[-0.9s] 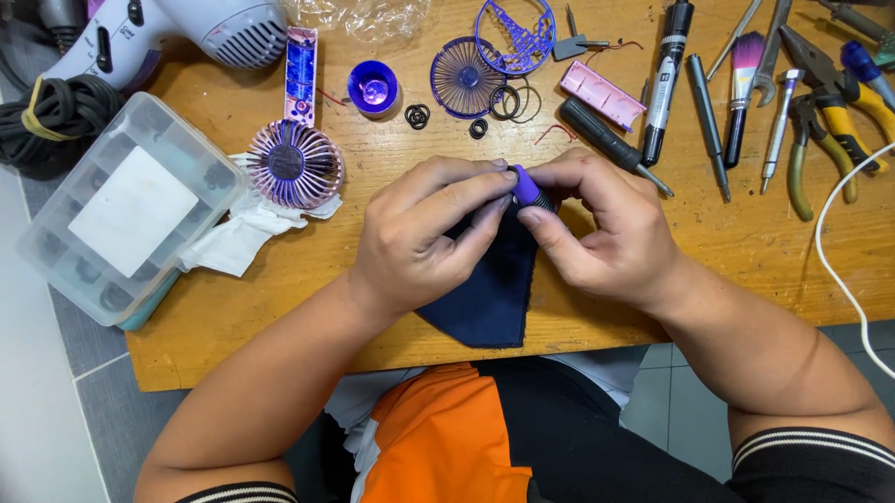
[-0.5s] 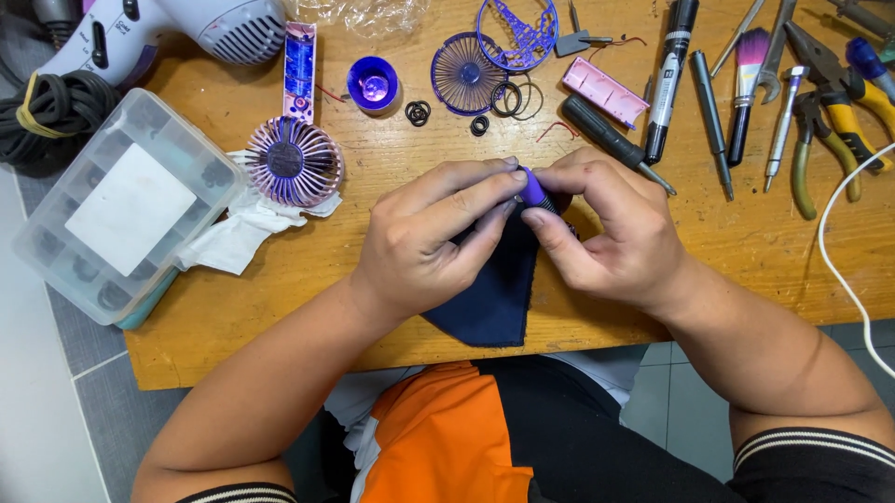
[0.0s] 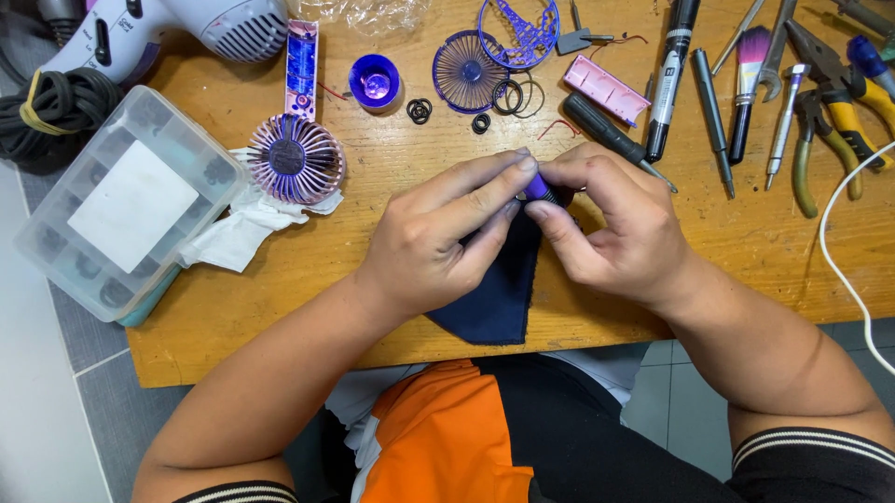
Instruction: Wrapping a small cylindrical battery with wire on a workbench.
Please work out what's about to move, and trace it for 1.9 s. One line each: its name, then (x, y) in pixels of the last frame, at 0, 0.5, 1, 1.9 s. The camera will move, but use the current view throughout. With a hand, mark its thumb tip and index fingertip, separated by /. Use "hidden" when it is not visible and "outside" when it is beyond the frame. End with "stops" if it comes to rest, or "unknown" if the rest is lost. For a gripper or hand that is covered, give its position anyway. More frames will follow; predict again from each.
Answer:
purple cylindrical battery with black coils: (540, 191) (547, 180) (544, 165) (523, 174)
left hand: (508, 204)/(526, 169) (508, 213)/(535, 157) (526, 246)/(536, 168) (530, 214)/(509, 158)
right hand: (531, 205)/(538, 177) (535, 193)/(545, 161) (549, 179)/(555, 152) (547, 204)/(528, 149)

